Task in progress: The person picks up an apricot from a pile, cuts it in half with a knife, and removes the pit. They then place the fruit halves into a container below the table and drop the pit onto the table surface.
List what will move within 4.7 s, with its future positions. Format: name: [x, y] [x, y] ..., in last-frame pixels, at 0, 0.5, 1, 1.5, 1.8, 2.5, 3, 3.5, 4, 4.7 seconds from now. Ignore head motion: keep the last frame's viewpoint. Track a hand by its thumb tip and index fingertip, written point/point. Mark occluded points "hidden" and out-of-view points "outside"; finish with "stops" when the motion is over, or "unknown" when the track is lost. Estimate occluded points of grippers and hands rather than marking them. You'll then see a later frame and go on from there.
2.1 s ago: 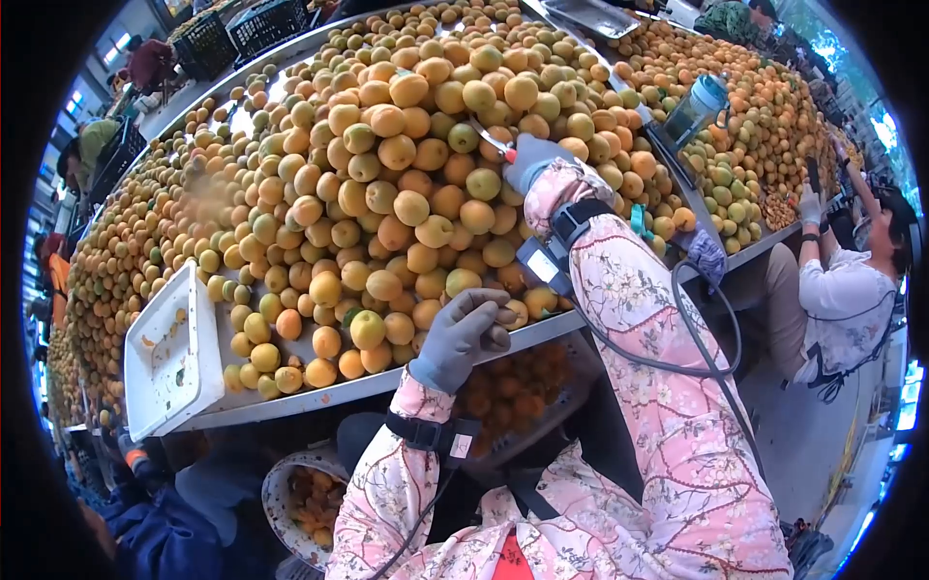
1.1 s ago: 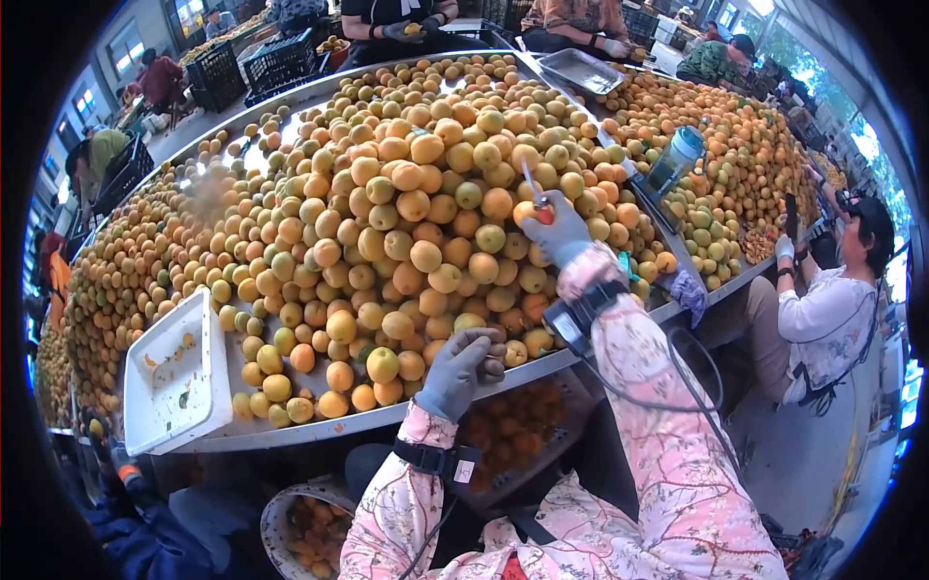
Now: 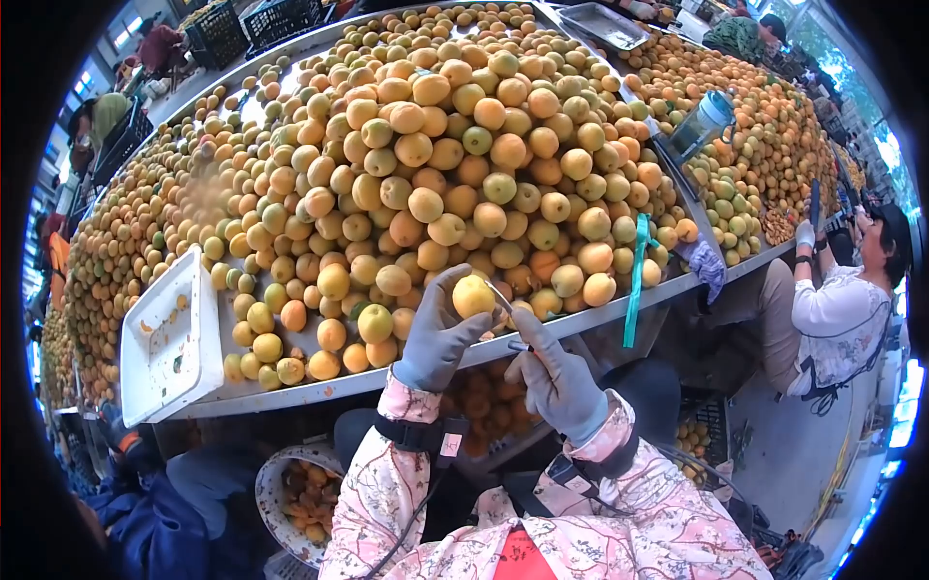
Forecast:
red-handled curved knife: [507, 306] [489, 320] [483, 316] [479, 320] [476, 322] [471, 326] [480, 324] [477, 334] [473, 307] [522, 352]
yellow-orange apricot: [473, 297] [462, 309] [458, 302] [453, 286] [460, 294] [459, 294] [464, 294] [474, 315] [482, 312] [500, 319]
left hand: [489, 317]/[469, 269] [486, 331]/[471, 283] [465, 303]/[472, 281] [430, 279]/[462, 280] [437, 283]/[481, 289] [441, 282]/[462, 284] [459, 282]/[477, 291] [470, 286]/[479, 293] [509, 315]/[495, 294] [486, 304]/[495, 306]
right hand: [525, 363]/[518, 313] [510, 375]/[502, 328] [483, 360]/[486, 314] [464, 345]/[467, 294] [464, 345]/[479, 295] [460, 345]/[484, 280] [467, 344]/[471, 272] [469, 359]/[477, 282] [486, 358]/[481, 290] [503, 348]/[502, 303]

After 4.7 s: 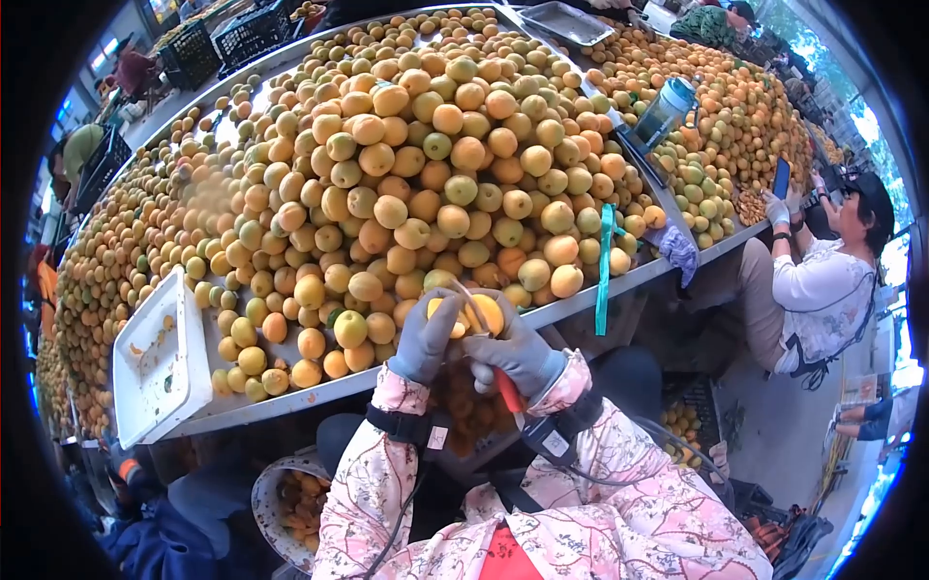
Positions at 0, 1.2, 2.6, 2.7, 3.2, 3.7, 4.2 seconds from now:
red-handled curved knife: [489, 345] [491, 263] [520, 269] [515, 273] [500, 309] [514, 342] [505, 294]
yellow-orange apricot: [466, 315] [425, 310] [439, 305] stops
left hand: [451, 301]/[462, 303] [405, 285]/[430, 287] [431, 295]/[442, 287] [435, 294]/[444, 286] [410, 285]/[432, 281] [422, 297]/[436, 291] [415, 290]/[435, 285]
right hand: [470, 342]/[467, 299] [481, 245]/[487, 207] [464, 277]/[458, 290] [484, 270]/[470, 290] [462, 297]/[450, 297] [450, 319]/[445, 310] [473, 272]/[449, 276]

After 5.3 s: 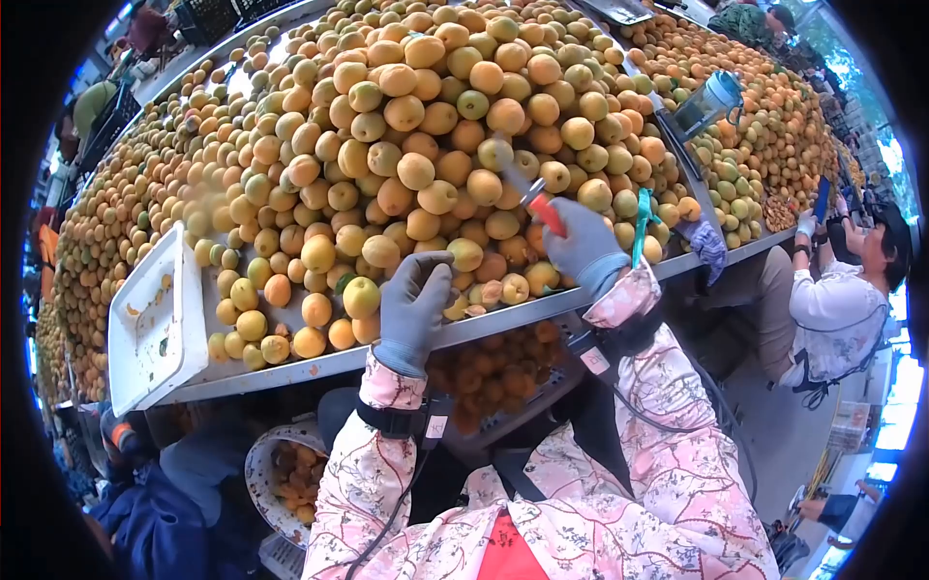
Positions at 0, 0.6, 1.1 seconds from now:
red-handled curved knife: [536, 200] [492, 234] [502, 225]
left hand: [443, 269]/[450, 258] [467, 280]/[471, 267] [450, 278]/[452, 266]
right hand: [539, 227]/[546, 218] [516, 263]/[520, 236] [516, 256]/[521, 224]

